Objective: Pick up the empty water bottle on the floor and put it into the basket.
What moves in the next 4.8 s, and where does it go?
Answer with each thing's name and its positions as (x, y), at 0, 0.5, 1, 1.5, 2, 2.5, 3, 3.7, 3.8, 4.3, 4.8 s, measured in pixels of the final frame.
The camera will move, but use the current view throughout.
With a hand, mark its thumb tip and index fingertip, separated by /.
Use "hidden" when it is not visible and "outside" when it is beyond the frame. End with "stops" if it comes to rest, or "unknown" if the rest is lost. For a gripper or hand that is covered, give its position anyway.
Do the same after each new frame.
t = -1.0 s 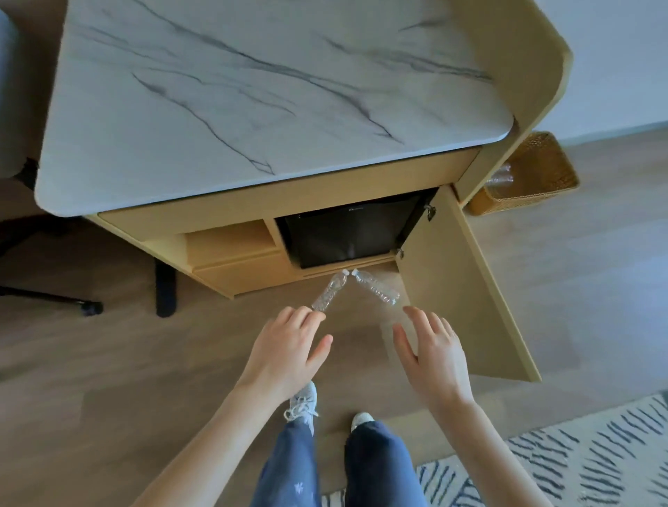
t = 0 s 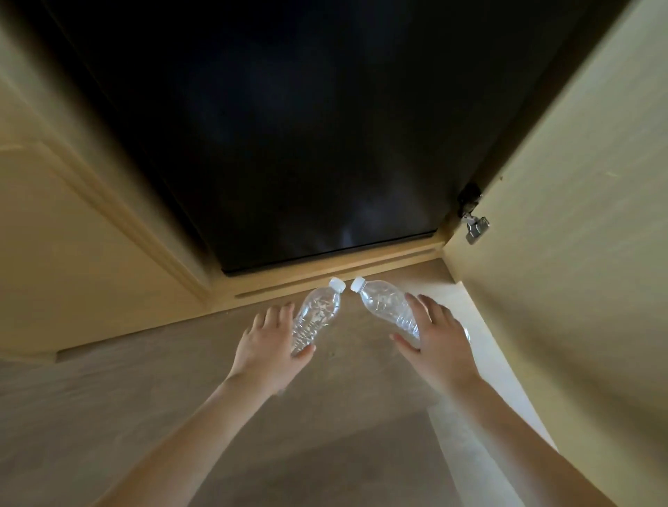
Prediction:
clear empty plastic bottle with white cap: (307, 323) (309, 342) (269, 440) hidden hidden hidden hidden hidden hidden hidden hidden
clear empty plastic bottle with white cap: (404, 312) (408, 332) (582, 390) hidden hidden hidden hidden hidden hidden hidden hidden
left hand: (315, 339)/(292, 299) (316, 354)/(292, 340) outside/(185, 456) unknown
right hand: (393, 335)/(408, 297) (404, 349)/(425, 325) outside/(642, 379) unknown

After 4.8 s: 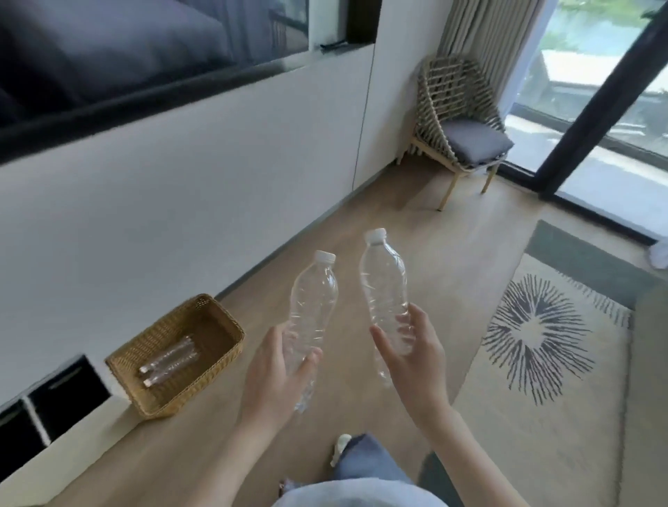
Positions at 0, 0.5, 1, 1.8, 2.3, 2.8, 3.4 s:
clear empty plastic bottle with white cap: (309, 328) (155, 271) (10, 266) (140, 335) (187, 361) (210, 360) (210, 361)
clear empty plastic bottle with white cap: (389, 306) (232, 214) (68, 211) (114, 304) (181, 339) (202, 347) (192, 338)
left hand: (317, 353)/(301, 332) (174, 274)/(152, 276) (33, 256)/(22, 276) (145, 323)/(146, 333) (188, 351)/(191, 365) (211, 350)/(215, 362) (210, 351)/(215, 364)
right hand: (371, 330)/(397, 306) (233, 234)/(238, 216) (83, 228)/(75, 206) (125, 307)/(112, 303) (187, 339)/(181, 337) (213, 346)/(202, 345) (201, 341)/(196, 335)

